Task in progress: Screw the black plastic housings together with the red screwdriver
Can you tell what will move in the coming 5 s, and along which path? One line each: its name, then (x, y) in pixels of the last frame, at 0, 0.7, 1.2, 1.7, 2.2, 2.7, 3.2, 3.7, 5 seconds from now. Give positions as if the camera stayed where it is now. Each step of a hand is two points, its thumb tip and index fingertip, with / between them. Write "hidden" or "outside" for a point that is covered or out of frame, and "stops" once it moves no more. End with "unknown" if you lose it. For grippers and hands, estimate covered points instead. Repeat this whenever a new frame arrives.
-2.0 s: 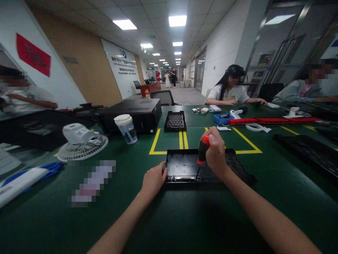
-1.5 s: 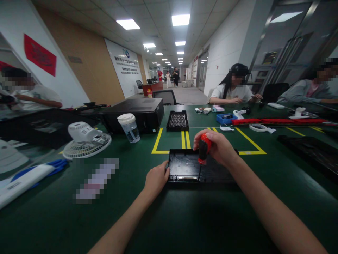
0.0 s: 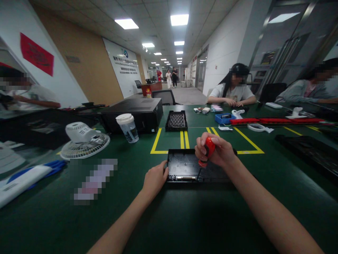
right hand: (212, 140)/(205, 145) (208, 138)/(203, 141) (207, 139)/(203, 138) (205, 138)/(205, 137) (203, 137)/(207, 138) (203, 136)/(208, 138) (202, 136)/(208, 138) (203, 134)/(210, 138) (202, 135)/(213, 141)

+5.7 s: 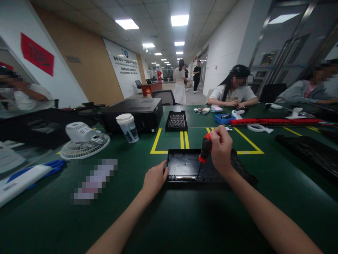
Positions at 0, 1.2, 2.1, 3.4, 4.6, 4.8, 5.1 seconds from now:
right hand: (212, 132)/(214, 140) (210, 137)/(202, 143) (206, 138)/(201, 142) (203, 137)/(207, 139) (200, 137)/(209, 140) stops

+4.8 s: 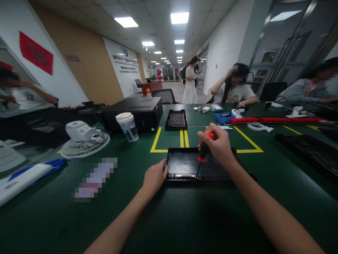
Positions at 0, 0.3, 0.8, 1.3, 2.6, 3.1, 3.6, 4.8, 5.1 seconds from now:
right hand: (199, 135)/(209, 138) (199, 134)/(209, 139) (204, 133)/(212, 142) (208, 133)/(212, 142) (209, 135)/(197, 139) (207, 136)/(200, 141) (201, 140)/(197, 143) (199, 137)/(201, 138) (197, 137)/(203, 138)

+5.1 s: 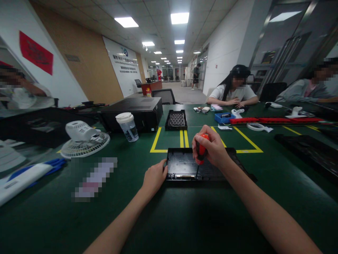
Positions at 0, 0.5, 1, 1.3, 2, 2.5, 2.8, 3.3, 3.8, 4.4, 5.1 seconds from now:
right hand: (197, 138)/(202, 139) (196, 138)/(204, 140) (198, 135)/(206, 140) (199, 133)/(207, 139) (202, 134)/(207, 141) (206, 136)/(196, 142) (205, 137)/(197, 142) (208, 139)/(198, 140) (209, 139)/(200, 140) (205, 141)/(199, 138) (202, 142)/(202, 137)

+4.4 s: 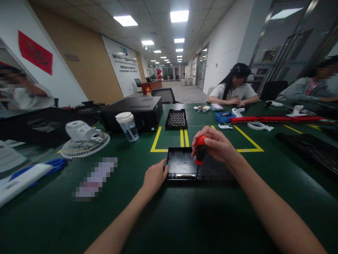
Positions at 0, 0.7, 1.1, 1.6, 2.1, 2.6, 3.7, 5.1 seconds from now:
right hand: (206, 140)/(200, 138) (202, 141)/(202, 137) (198, 141)/(202, 138) (198, 138)/(206, 139) (198, 138)/(208, 139) (198, 138)/(210, 141) (205, 131)/(198, 139) (206, 137)/(200, 138)

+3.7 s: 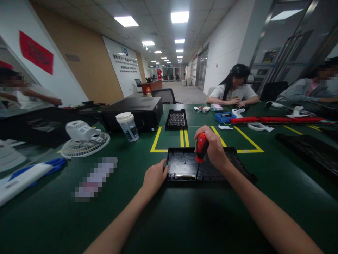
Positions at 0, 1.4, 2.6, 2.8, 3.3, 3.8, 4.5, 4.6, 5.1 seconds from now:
red and black screwdriver: (201, 151) (201, 152) (200, 153) (200, 153) (200, 153) (200, 153) (201, 150) (200, 148) (205, 142)
right hand: (204, 132)/(198, 140) (206, 138)/(200, 138) (201, 140)/(199, 138) (201, 140)/(199, 137) (198, 142)/(200, 138) (196, 141)/(201, 139) (199, 135)/(201, 134) (201, 131)/(199, 132) (195, 145)/(197, 143)

